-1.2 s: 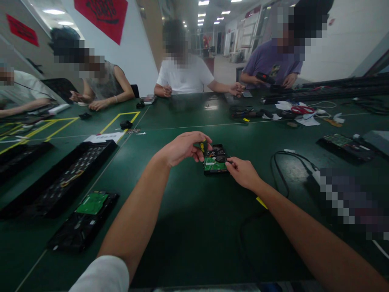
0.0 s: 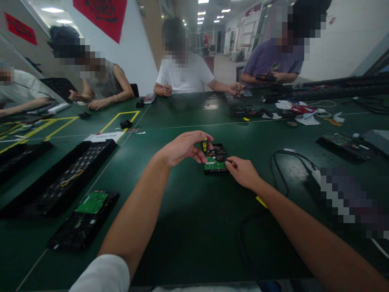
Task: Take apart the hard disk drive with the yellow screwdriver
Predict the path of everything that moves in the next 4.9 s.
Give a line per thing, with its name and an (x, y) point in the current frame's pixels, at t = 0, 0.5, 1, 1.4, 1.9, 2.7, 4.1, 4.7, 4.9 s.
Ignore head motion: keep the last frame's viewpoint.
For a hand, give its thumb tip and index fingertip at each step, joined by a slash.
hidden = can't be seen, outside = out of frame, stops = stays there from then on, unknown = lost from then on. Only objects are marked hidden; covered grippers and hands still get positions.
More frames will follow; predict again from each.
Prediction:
left hand: (210, 136)/(213, 141) (212, 139)/(214, 142) (210, 136)/(211, 140) (211, 137)/(212, 143) (212, 141)/(211, 141) (210, 138)/(213, 139) (211, 141)/(211, 139) stops

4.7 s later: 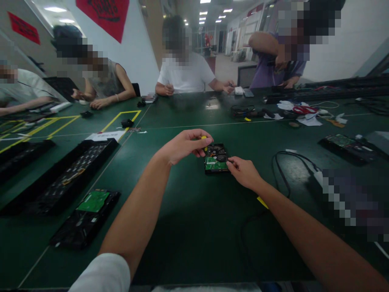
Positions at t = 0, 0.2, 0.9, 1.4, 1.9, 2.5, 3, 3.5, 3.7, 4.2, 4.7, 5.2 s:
left hand: (214, 140)/(213, 141) (214, 143)/(215, 140) (213, 142)/(214, 141) (213, 139)/(212, 141) (210, 135)/(211, 136) (212, 136)/(209, 137) (211, 136)/(214, 136) (212, 134)/(214, 139) (213, 136)/(214, 141) (211, 135)/(212, 140) (208, 133)/(212, 135) (214, 137)/(213, 141)

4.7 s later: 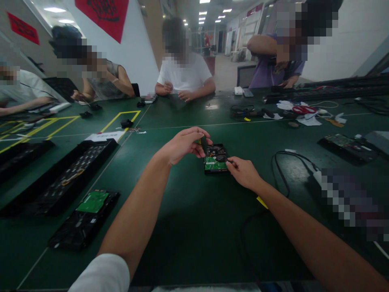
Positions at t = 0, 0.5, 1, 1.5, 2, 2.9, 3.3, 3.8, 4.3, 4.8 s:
left hand: (207, 134)/(210, 136) (213, 137)/(212, 142) (209, 136)/(211, 140) (210, 136)/(211, 140) (213, 138)/(212, 142) (210, 136)/(211, 143) (212, 138)/(212, 144) (210, 137)/(210, 143) stops

